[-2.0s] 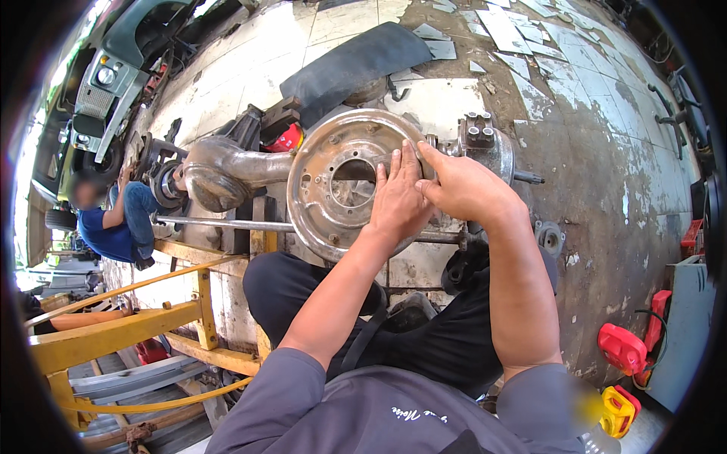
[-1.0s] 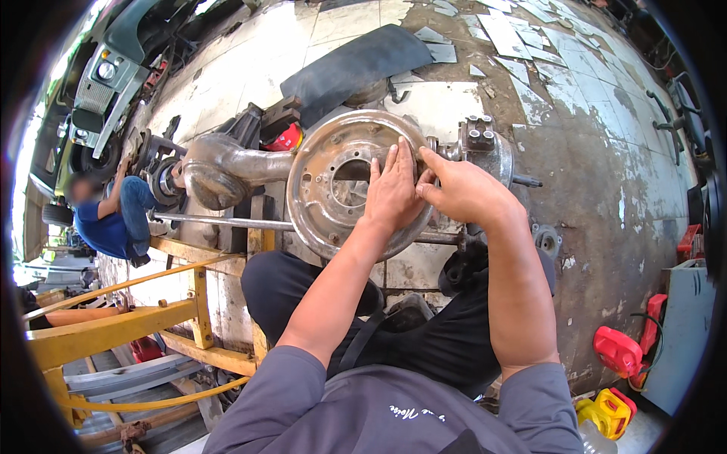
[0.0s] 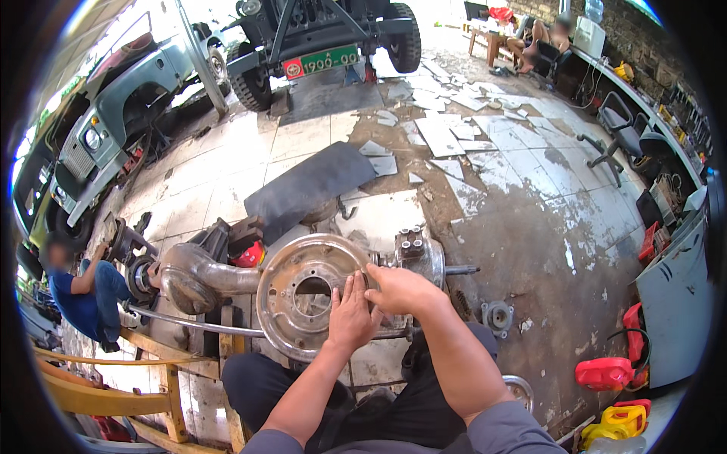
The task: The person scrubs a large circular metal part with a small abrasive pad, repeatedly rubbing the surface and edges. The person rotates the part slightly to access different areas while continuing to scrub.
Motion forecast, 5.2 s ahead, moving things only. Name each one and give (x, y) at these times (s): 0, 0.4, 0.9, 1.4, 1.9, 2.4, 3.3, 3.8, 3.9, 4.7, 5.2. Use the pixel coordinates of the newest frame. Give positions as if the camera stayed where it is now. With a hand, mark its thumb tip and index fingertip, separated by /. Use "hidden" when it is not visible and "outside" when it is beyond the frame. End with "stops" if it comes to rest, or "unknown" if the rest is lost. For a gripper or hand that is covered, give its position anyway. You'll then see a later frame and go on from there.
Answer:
small gray abrasive pad: hidden hidden hidden hidden (340, 264) (351, 275) (350, 277) (350, 279) (340, 263) (343, 272) (345, 268)
left hand: (383, 305)/(358, 273) (384, 302)/(360, 271) (373, 297)/(353, 270) (374, 297)/(349, 272) (371, 288)/(343, 263) (382, 299)/(352, 272) unknown
right hand: (368, 296)/(373, 267) (365, 296)/(368, 271) (365, 294)/(366, 277) (364, 280)/(367, 269) (363, 276)/(366, 262) (370, 274)/(373, 260) (381, 265)/(382, 254) (381, 267)/(384, 254) (378, 266)/(382, 257) (379, 266)/(382, 253) (375, 269)/(377, 250)

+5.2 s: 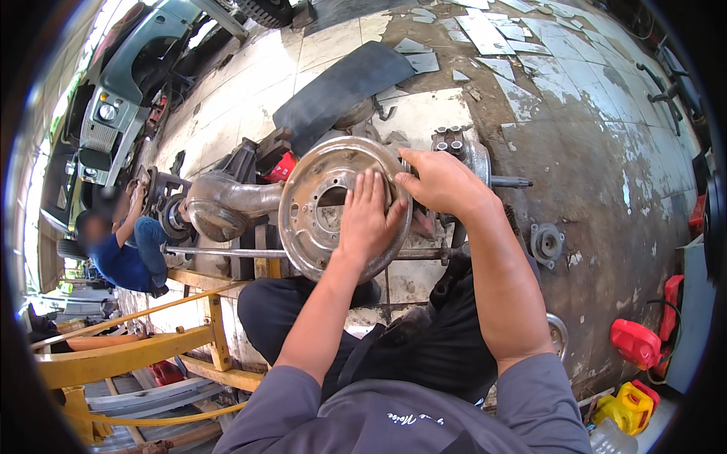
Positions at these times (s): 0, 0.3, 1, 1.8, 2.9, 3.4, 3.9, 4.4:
small gray abrasive pad: (373, 177) (381, 193) (371, 181) (380, 189) (368, 178) (353, 172) (348, 175) (336, 175)
left hand: (406, 204)/(375, 175) (415, 225)/(382, 187) (408, 211)/(374, 179) (419, 223)/(383, 184) (399, 206)/(371, 173) (386, 200)/(364, 167) (380, 199)/(362, 166) (368, 191)/(343, 165)
right hand: (404, 179)/(408, 156) (410, 176)/(414, 153) (405, 176)/(409, 164) (407, 183)/(412, 161) (407, 184)/(413, 172) (404, 188)/(407, 166) stops

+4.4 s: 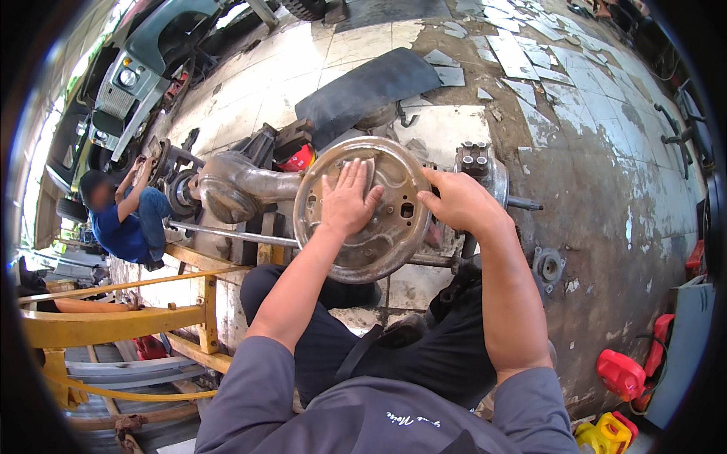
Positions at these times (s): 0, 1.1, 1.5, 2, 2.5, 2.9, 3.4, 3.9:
right hand: (424, 195)/(428, 176) (420, 203)/(425, 178) (420, 203)/(424, 179) (418, 204)/(424, 179) stops

